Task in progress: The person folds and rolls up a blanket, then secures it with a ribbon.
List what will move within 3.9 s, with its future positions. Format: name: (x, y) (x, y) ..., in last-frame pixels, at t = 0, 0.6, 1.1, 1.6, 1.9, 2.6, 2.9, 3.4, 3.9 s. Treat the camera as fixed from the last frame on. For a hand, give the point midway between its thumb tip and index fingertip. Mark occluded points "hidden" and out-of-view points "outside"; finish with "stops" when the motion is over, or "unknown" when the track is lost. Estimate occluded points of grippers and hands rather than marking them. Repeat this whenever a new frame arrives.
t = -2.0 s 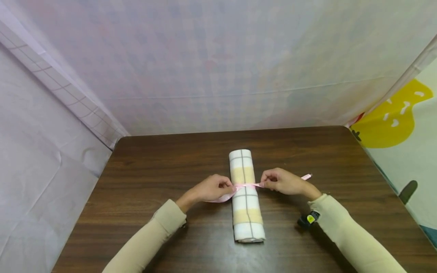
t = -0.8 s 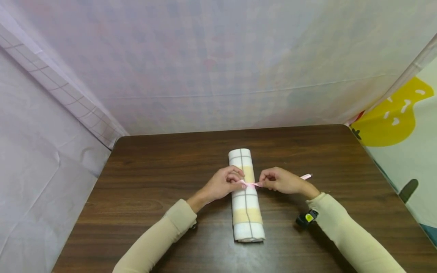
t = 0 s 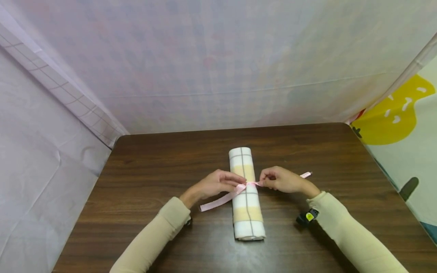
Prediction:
left hand: (248, 184) (248, 178) (248, 174) (243, 178) stops
right hand: (266, 183) (266, 183) (266, 183) (267, 183) (268, 183) (274, 170) (262, 158) (240, 148) (250, 159)

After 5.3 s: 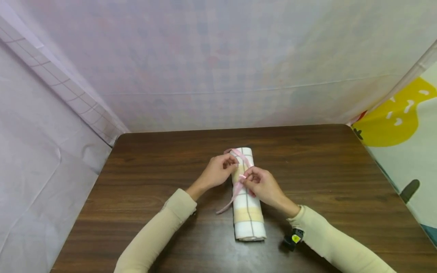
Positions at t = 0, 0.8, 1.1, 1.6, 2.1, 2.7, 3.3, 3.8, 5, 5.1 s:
pink ribbon: (241, 180) (242, 180) (239, 181) (236, 185) (243, 188) stops
left hand: (244, 164) (243, 167) (236, 175) (237, 186) (255, 199) (272, 205) (246, 184) (246, 175) (249, 183) (248, 183)
right hand: (248, 180) (248, 179) (249, 180) (249, 181) (248, 181) (249, 181) (250, 182) (248, 181) (255, 184) (255, 183)

